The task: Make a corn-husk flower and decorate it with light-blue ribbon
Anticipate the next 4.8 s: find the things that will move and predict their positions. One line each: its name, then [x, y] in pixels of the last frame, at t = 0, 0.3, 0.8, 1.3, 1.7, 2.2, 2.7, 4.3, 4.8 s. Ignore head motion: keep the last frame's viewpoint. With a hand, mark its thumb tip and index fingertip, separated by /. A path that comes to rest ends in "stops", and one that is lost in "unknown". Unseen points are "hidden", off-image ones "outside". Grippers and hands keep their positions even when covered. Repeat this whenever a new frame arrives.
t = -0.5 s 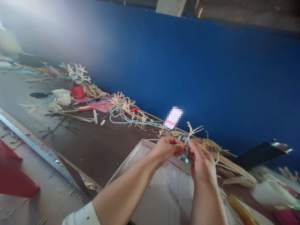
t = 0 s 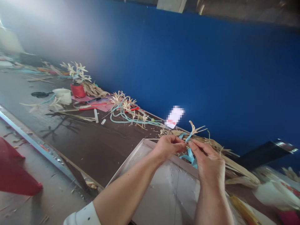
left hand: [188, 143]/[184, 145] [187, 144]/[184, 145] [186, 143]/[183, 145] [184, 144]/[182, 145] [183, 145]/[183, 146] [183, 144]/[183, 145] [182, 143]/[182, 145] [186, 146]/[183, 147] [187, 145]/[183, 145]
right hand: [191, 142]/[192, 140] [190, 143]/[190, 141] [190, 142]/[190, 140] [188, 143]/[188, 140] [187, 144]/[188, 141] [188, 145]/[187, 141] [185, 142]/[186, 141] [196, 141]/[188, 141] [190, 143]/[189, 140]

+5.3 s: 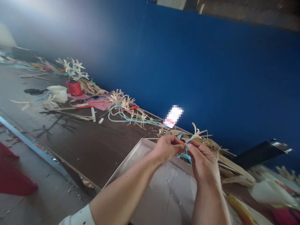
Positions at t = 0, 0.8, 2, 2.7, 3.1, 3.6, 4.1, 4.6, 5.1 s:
corn-husk flower on a thin stem: [194, 136] [192, 135] [187, 128] [181, 123] [180, 126] [181, 127] [181, 128] [180, 128] [183, 126]
light-blue ribbon strip: [186, 156] [185, 155] [182, 155] [181, 142] [181, 151] stops
left hand: [187, 145]/[182, 146] [186, 144]/[182, 145] [183, 138]/[181, 140] [180, 130]/[179, 133] [179, 133]/[176, 136] [180, 133]/[178, 135] [179, 134]/[176, 136] [177, 134]/[174, 136] [180, 132]/[178, 135]
right hand: [189, 143]/[188, 140] [188, 143]/[187, 140] [183, 134]/[181, 134] [180, 127]/[178, 129] [179, 131]/[175, 132] [179, 131]/[176, 133] [180, 131]/[176, 132] [179, 130]/[178, 132] [180, 130]/[179, 132]

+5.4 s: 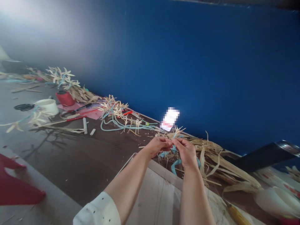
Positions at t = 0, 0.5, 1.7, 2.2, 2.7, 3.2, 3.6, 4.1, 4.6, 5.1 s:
corn-husk flower on a thin stem: [176, 134] [173, 133] [177, 131] [178, 130] [177, 131] [175, 130] [174, 130] [176, 131] [174, 130] [169, 130]
left hand: [173, 143]/[172, 144] [173, 142]/[170, 144] [171, 139]/[171, 141] [171, 140]/[172, 142] [171, 141]/[171, 142] [172, 141]/[170, 142] [173, 140]/[170, 141] [174, 140]/[171, 142] [169, 134]/[170, 138] [167, 135]/[167, 137]
right hand: [174, 139]/[173, 140] [172, 138]/[173, 139] [175, 136]/[174, 137] [174, 137]/[174, 138] [174, 138]/[173, 138] [174, 138]/[172, 137] [174, 137]/[173, 137] [173, 136]/[173, 138] [171, 138]/[171, 138] [166, 139]/[167, 140]

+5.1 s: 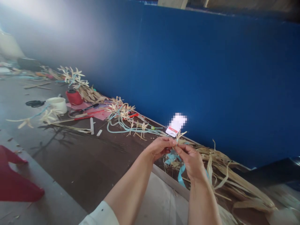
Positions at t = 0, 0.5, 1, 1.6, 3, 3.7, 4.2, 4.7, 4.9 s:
corn-husk flower on a thin stem: [178, 137] [178, 139] [176, 138] [178, 138] [184, 139] [182, 138] [182, 137] [183, 137] [186, 136]
left hand: [177, 143]/[176, 145] [178, 144]/[174, 145] [177, 143]/[173, 144] [179, 142]/[175, 143] [182, 149]/[180, 149] [179, 147]/[177, 147] [178, 147]/[177, 148] [179, 147]/[179, 148] [183, 148]/[182, 147]
right hand: [176, 147]/[175, 147] [176, 148]/[174, 147] [174, 147]/[174, 146] [175, 146]/[176, 146] [181, 145]/[180, 145] [181, 146]/[180, 144] [180, 145]/[179, 144] [181, 144]/[180, 145] [184, 144]/[182, 144]

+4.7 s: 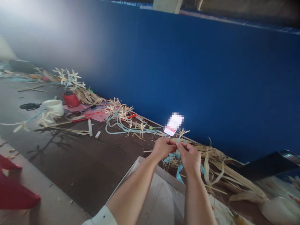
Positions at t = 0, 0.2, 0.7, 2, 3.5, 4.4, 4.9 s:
corn-husk flower on a thin stem: [180, 136] [183, 134] [182, 135] [184, 134] [186, 136] [183, 134] [182, 133]
left hand: [177, 146]/[177, 147] [180, 146]/[180, 145] [179, 145]/[176, 147] [175, 143]/[176, 145] [180, 144]/[183, 151] [182, 146]/[178, 147] [179, 144]/[176, 146]
right hand: [178, 142]/[178, 143] [181, 142]/[179, 142] [180, 143]/[179, 142] [180, 142]/[179, 141] [185, 144]/[184, 144] [183, 143]/[181, 142] [182, 143]/[182, 141]

